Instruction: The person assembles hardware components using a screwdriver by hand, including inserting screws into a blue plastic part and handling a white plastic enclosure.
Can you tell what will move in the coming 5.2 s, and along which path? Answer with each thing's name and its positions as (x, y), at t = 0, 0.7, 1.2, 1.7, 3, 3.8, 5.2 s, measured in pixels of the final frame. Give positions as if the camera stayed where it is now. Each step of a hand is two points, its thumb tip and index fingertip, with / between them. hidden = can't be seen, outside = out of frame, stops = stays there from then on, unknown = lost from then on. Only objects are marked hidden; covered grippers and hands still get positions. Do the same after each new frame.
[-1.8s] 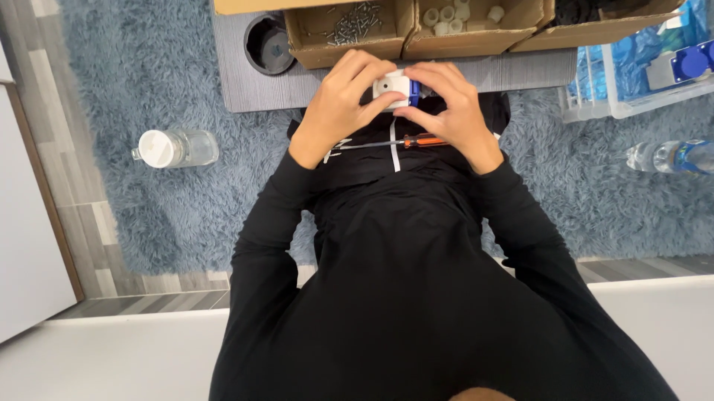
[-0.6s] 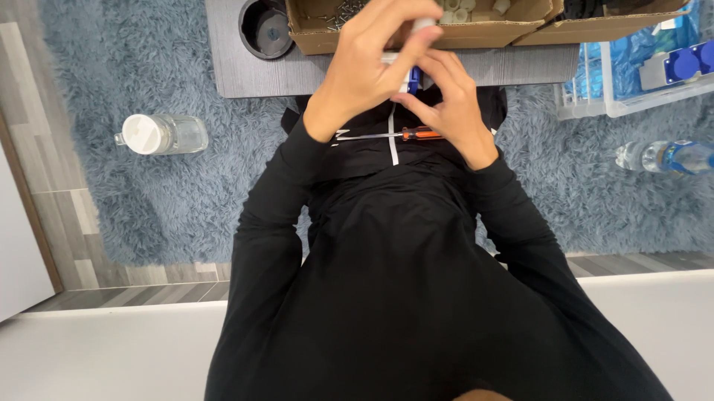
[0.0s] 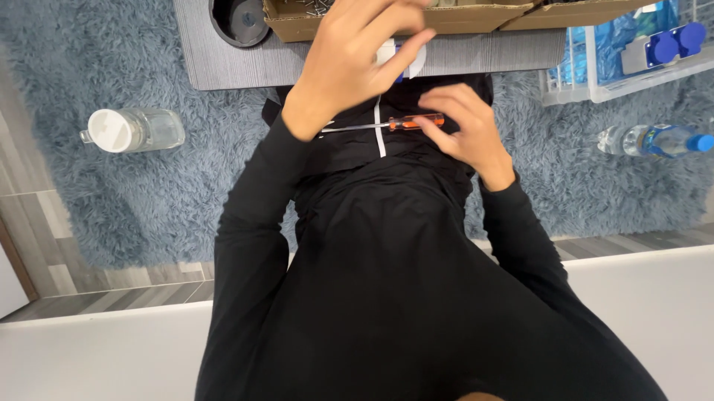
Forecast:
orange-handled screwdriver: (389, 124) (433, 120) (506, 85) (496, 81) (486, 81) stops
left hand: (426, 27)/(413, 33) (401, 78)/(386, 47) (399, 78)/(385, 43) (399, 79)/(386, 43) (390, 81)/(381, 44) (389, 79)/(380, 45) (390, 75)/(379, 40)
right hand: (413, 117)/(419, 103) (458, 125)/(459, 110) (548, 85)/(551, 78) (535, 80)/(537, 71) (521, 85)/(521, 70) (522, 70)/(517, 71) (532, 62)/(518, 68)

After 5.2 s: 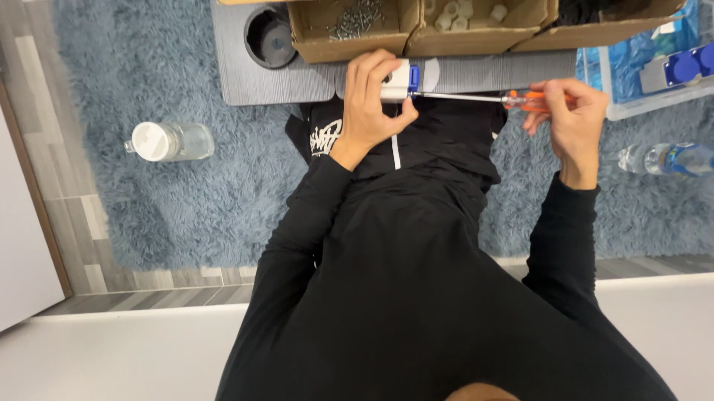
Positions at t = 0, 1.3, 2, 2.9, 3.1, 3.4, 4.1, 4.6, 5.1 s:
orange-handled screwdriver: (502, 100) (504, 98) (517, 96) (522, 85) (517, 87) (521, 88) (504, 98) (499, 104) (499, 97)
left hand: (407, 94)/(397, 63) (408, 91)/(399, 61) (413, 83)/(414, 78) (414, 92)/(395, 64) (410, 97)/(395, 54) (394, 95)/(398, 72) (413, 107)/(398, 79) (418, 108)/(401, 71) (417, 106)/(401, 69)
right hand: (547, 82)/(533, 88) (542, 90)/(534, 88) (549, 107)/(556, 95) (563, 96)/(569, 85) (566, 92)/(572, 85) (571, 92)/(576, 86) (551, 96)/(556, 91) (548, 87)/(529, 103) (535, 103)/(539, 92)

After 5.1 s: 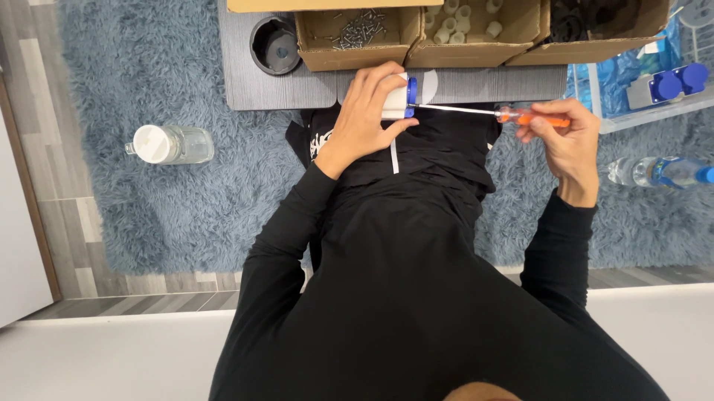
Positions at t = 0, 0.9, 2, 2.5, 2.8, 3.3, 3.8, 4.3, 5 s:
left hand: (418, 120)/(403, 84) (418, 119)/(403, 84) (417, 116)/(412, 86) (408, 109)/(411, 85) stops

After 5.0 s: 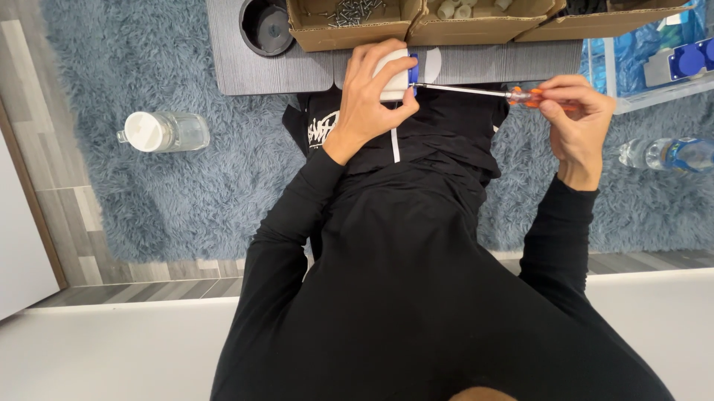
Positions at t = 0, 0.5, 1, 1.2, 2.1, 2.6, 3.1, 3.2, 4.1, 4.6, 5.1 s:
orange-handled screwdriver: (508, 95) (510, 96) (521, 95) (525, 92) (519, 84) (521, 92) (512, 93) (512, 92) (499, 99) (497, 92) (496, 91)
left hand: (408, 88)/(413, 64) (410, 85)/(414, 62) (414, 77)/(422, 74) (413, 70)/(420, 63) (414, 91)/(399, 46) (402, 88)/(402, 71) (409, 85)/(411, 71) (409, 85)/(412, 71) (407, 83)/(413, 72) (402, 83)/(410, 73) (394, 83)/(404, 73)
right hand: (539, 101)/(543, 91) (545, 96)/(539, 88) (561, 96)/(554, 88) (567, 95)/(558, 88) (568, 88)/(567, 83) (573, 92)/(570, 89) (561, 92)/(559, 87) (560, 92)/(558, 86) (541, 88)/(528, 88) (539, 90)/(529, 83) (524, 100)/(530, 85)

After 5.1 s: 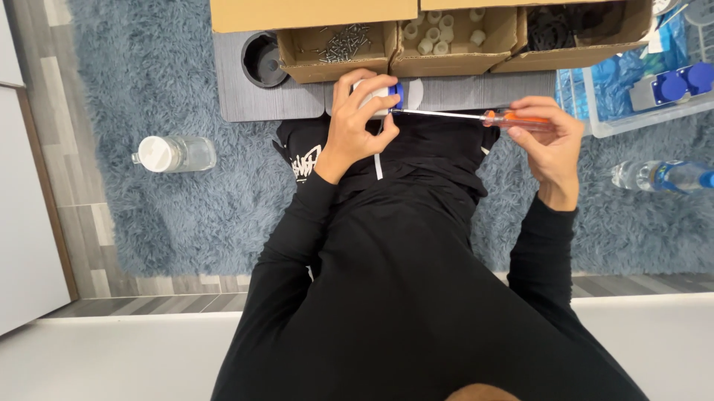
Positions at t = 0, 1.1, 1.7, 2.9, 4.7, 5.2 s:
orange-handled screwdriver: (484, 117) (480, 115) (486, 112) (485, 107) (498, 115) (505, 109)
right hand: (511, 126)/(516, 112) (509, 118)/(516, 107) (523, 107)/(517, 105) (526, 93)/(513, 98) (525, 125)/(535, 127) (527, 129)/(546, 115)

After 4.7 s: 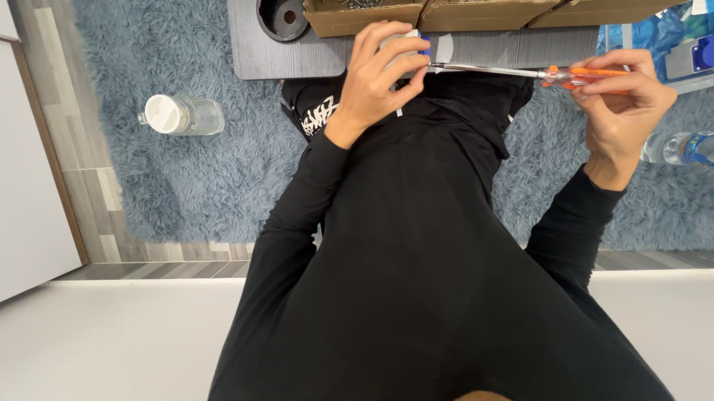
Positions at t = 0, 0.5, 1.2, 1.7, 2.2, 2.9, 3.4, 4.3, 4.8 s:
white and blue plastic socket enclosure: (404, 52) (404, 56) (406, 58) (406, 63) (406, 61) (412, 65) stops
orange-handled screwdriver: (542, 75) (552, 67) (548, 71) (535, 82) (526, 82) (520, 83) (519, 84) (514, 89) (511, 92)
right hand: (573, 85)/(583, 88) (575, 89)/(598, 74) (599, 70)/(607, 63) (585, 79)/(593, 73) (574, 79)/(580, 73) (568, 77)/(569, 74) (565, 75)/(565, 76) (548, 92)/(554, 83) (552, 77)/(544, 81)

